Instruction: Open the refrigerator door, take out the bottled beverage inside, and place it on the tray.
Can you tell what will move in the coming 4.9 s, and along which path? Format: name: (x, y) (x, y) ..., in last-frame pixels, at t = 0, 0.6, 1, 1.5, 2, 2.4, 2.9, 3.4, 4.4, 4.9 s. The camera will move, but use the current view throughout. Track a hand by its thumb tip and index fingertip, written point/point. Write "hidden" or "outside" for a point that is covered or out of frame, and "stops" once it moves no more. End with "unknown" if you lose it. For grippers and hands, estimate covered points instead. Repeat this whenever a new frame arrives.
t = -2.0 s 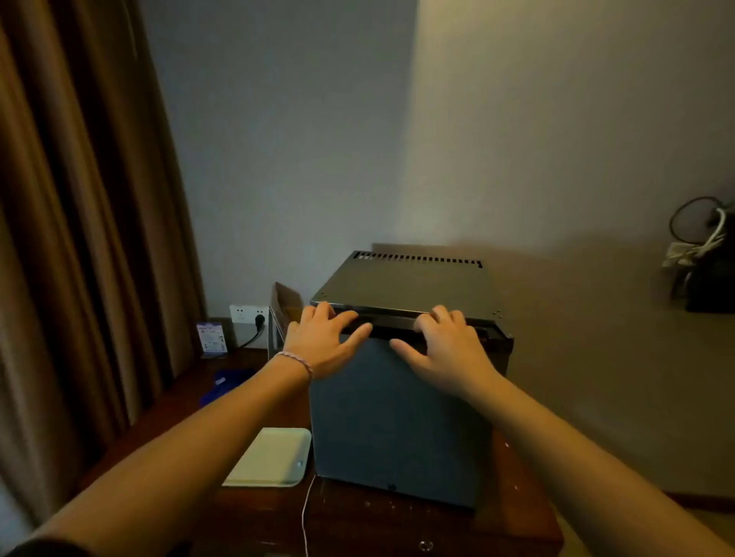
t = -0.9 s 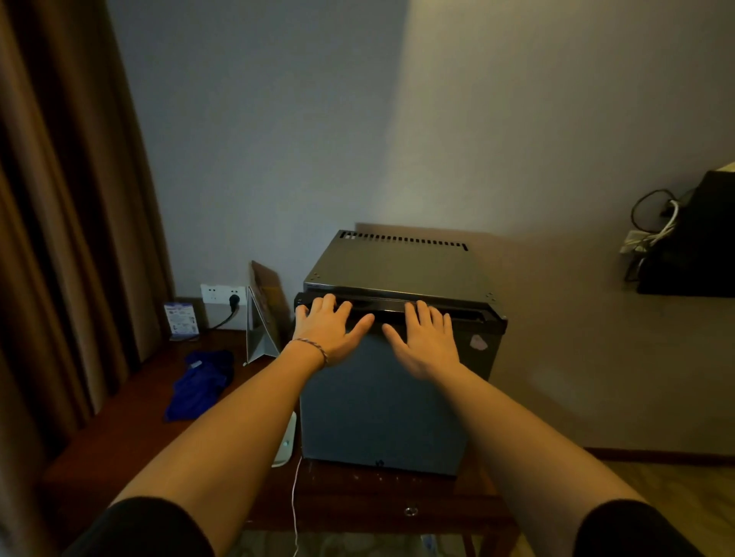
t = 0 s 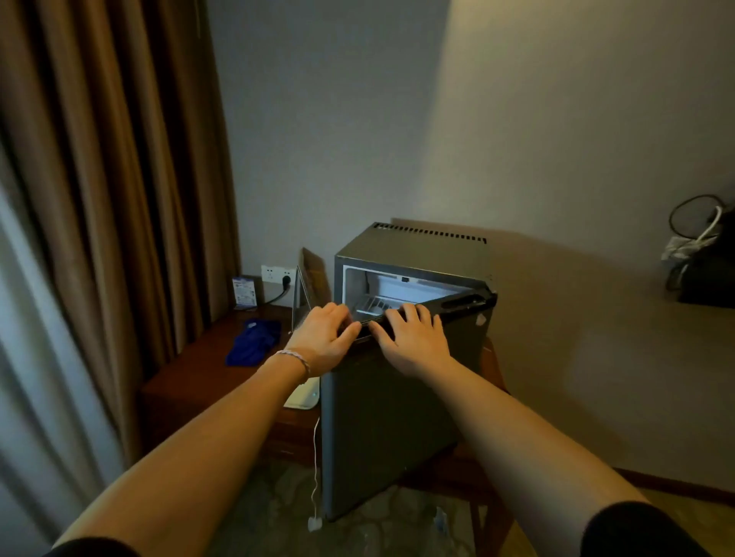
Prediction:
mini fridge door: (399, 402) (466, 458) (526, 446) (546, 438) (576, 434) stops
white-capped bottle with blue and white label: hidden (374, 350) (374, 350) (374, 350) (374, 350) (374, 350) (374, 350) (374, 350) (375, 358) (336, 365)
white-capped bottle with blue and white label: hidden (409, 362) (409, 362) (409, 362) (409, 362) (409, 362) (409, 362) (409, 362) (396, 361) (355, 359)
left hand: (358, 323)/(352, 330) (410, 396)/(393, 404) (451, 407)/(431, 387) (442, 409)/(420, 370) (413, 388)/(394, 357) (381, 358)/(372, 339) (378, 344)/(369, 329) (382, 344)/(374, 328) (381, 339)/(377, 335) (344, 341)/(340, 338)
right hand: (373, 322)/(386, 312) (467, 394)/(497, 354) (556, 404)/(585, 361) (577, 396)/(601, 359) (489, 386)/(508, 338) (408, 365)/(423, 359) (394, 348)/(409, 340) (401, 345)/(413, 335) (395, 340)/(401, 336) (354, 341)/(361, 340)

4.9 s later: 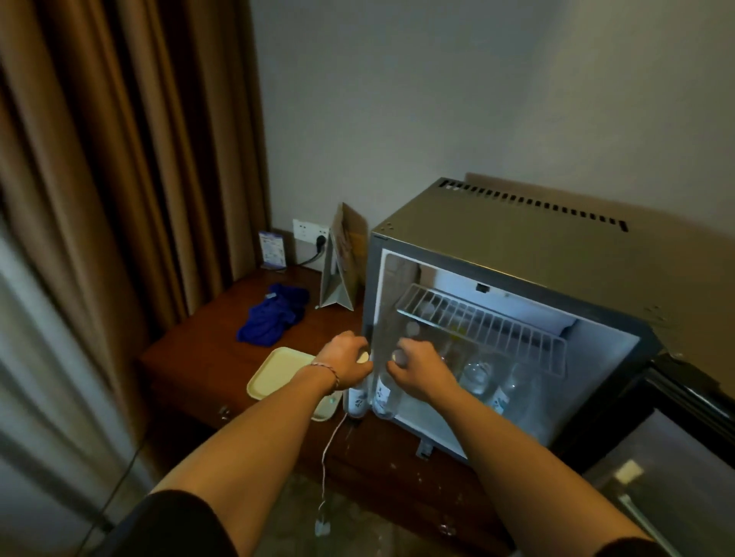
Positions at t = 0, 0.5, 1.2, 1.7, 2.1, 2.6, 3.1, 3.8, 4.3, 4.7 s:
white-capped bottle with blue and white label: (358, 390) (282, 357) (281, 347) (284, 349) (282, 346) (283, 342) stops
white-capped bottle with blue and white label: (387, 385) (316, 356) (303, 353) (303, 348) (301, 347) (304, 343) stops
left hand: (374, 361)/(369, 353) (289, 328)/(288, 321) (286, 319)/(289, 311) (288, 322)/(292, 317) (286, 316)/(288, 303) (312, 322)/(307, 312) (417, 390)/(402, 371) (476, 394)/(465, 364) (495, 371)/(490, 354) (498, 370)/(501, 362)
right hand: (388, 364)/(398, 362) (308, 334)/(316, 329) (298, 328)/(303, 324) (299, 326)/(305, 323) (294, 328)/(311, 311) (319, 341)/(334, 327) (434, 394)/(452, 381) (493, 397)/(516, 385) (500, 379)/(526, 365) (499, 377)/(514, 368)

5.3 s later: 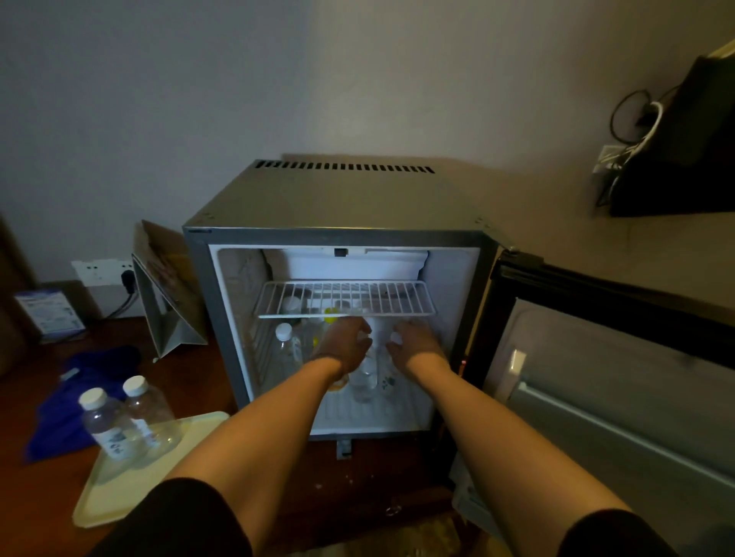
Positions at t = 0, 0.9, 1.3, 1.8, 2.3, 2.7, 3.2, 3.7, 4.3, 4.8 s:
clear white-capped water bottle: (364, 370) (174, 461) (92, 477) (97, 464) (99, 477) (98, 474) (91, 470) stops
white-capped bottle with blue and white label: (390, 368) (238, 441) (137, 450) (125, 443) (127, 464) (125, 463) (135, 449) stops
left hand: (366, 339)/(367, 334) (164, 419)/(165, 403) (71, 429)/(77, 412) (76, 428)/(82, 412) (81, 437)/(87, 424) (79, 430)/(87, 414) (143, 397)/(144, 382) (299, 385)/(281, 369) (313, 351)/(292, 324) (309, 337)/(285, 318)
right hand: (387, 337)/(394, 327) (222, 408)/(229, 392) (112, 420)/(117, 403) (102, 413)/(109, 395) (106, 438)/(110, 419) (106, 436)/(111, 405) (166, 412)/(183, 392) (319, 381)/(332, 358) (327, 346)/(338, 325) (323, 329)/(333, 340)

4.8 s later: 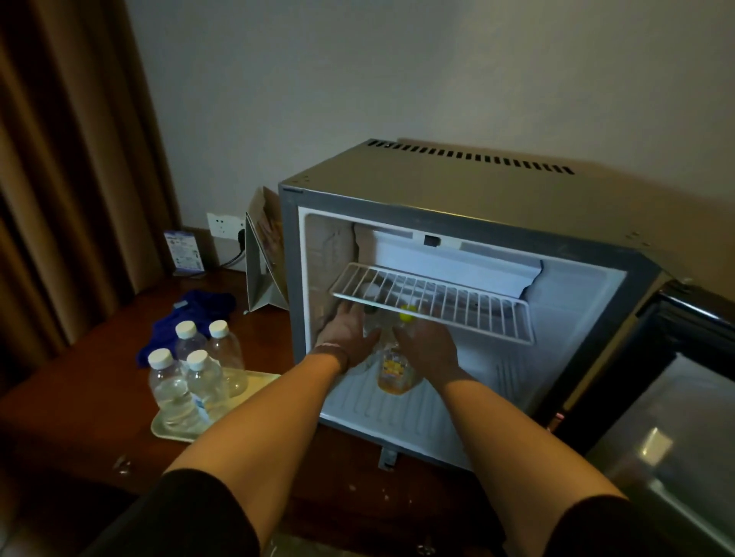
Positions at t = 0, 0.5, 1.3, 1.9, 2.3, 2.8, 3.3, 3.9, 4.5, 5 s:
empty clear bottle with white cap: (367, 339) (366, 346) (329, 410) (99, 462) outside (6, 410) (58, 390) (59, 390) (56, 382) (56, 382)
yellow-capped beverage bottle: (399, 359) (399, 360) (372, 425) (180, 447) (72, 446) (66, 387) (116, 377) (107, 373) (116, 374) (116, 374)
left hand: (379, 330)/(361, 304) (381, 328)/(372, 313) (345, 368)/(335, 365) (98, 395)/(98, 393) outside outside/(3, 359) (49, 348)/(57, 344) (49, 350)/(56, 336) (88, 326)/(98, 304) (316, 389)/(308, 351)
right hand: (396, 325)/(403, 340) (390, 321)/(396, 327) (367, 373)/(376, 374) (139, 389)/(148, 381) (22, 389)/(35, 377) (32, 343)/(39, 339) (89, 338)/(98, 331) (78, 332)/(97, 318) (110, 334)/(135, 320) (354, 379)/(375, 352)

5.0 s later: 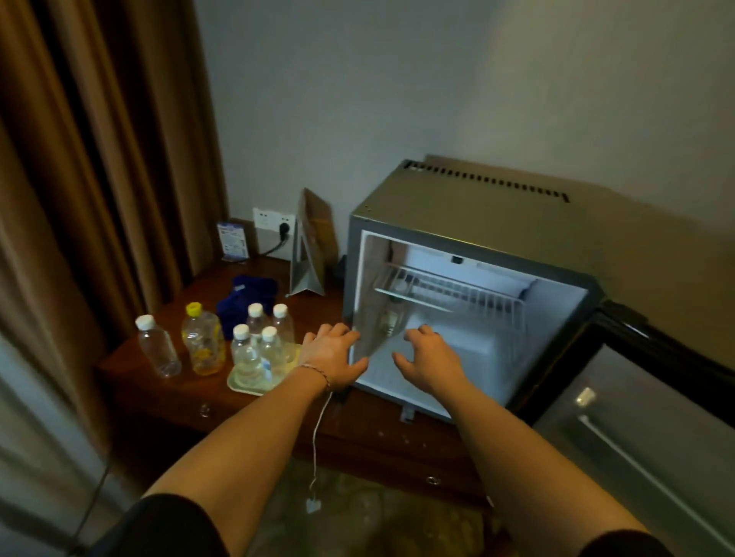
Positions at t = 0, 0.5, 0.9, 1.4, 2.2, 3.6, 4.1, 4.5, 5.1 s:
white-capped bottle with green label: (390, 318) (390, 318) (390, 318) (391, 315) (375, 346) (299, 340) stops
left hand: (367, 358)/(359, 332) (371, 353)/(358, 331) (354, 348)/(338, 333) (347, 345)/(324, 327) (344, 361)/(323, 343) (276, 321)/(261, 305) (279, 323)/(264, 308) (279, 328)/(265, 311) (324, 399)/(314, 360)
right hand: (394, 352)/(407, 334) (403, 337)/(419, 323) (389, 321)/(401, 314) (382, 308)/(392, 302) (371, 330)/(382, 325) (290, 332)/(300, 324) (288, 336)/(300, 327) (293, 344)/(312, 328) (351, 402)/(377, 377)

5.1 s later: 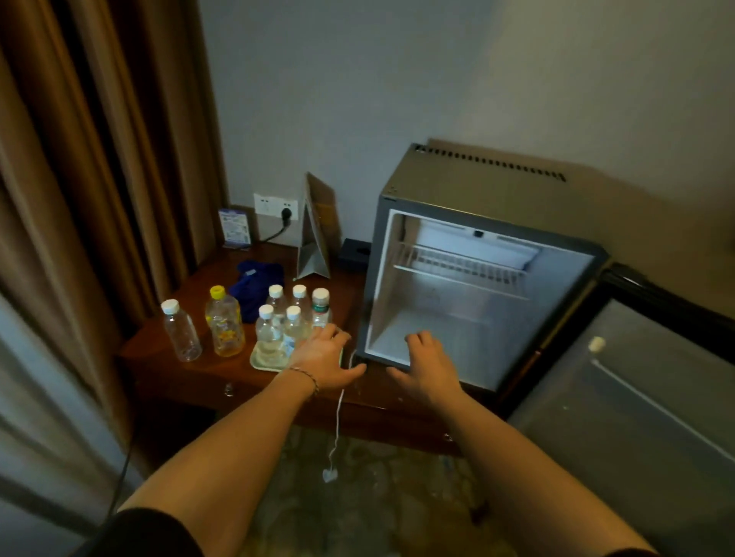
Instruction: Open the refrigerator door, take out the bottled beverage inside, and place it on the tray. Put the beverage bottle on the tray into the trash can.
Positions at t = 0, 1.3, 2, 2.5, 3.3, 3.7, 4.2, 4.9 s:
white-capped bottle with blue and white label: (294, 333) (294, 333) (294, 333) (296, 335) (406, 432) outside outside outside
white-capped bottle with green label: (322, 316) (322, 316) (322, 316) (318, 324) (448, 429) outside outside outside
left hand: (365, 362)/(349, 330) (316, 369)/(291, 338) (300, 312)/(287, 296) (298, 316)/(292, 304) (427, 408)/(423, 391) (623, 551)/(613, 524) outside outside
right hand: (387, 365)/(407, 342) (356, 369)/(368, 334) (314, 305)/(317, 290) (318, 309)/(313, 299) (455, 408)/(465, 389) outside/(679, 551) outside outside

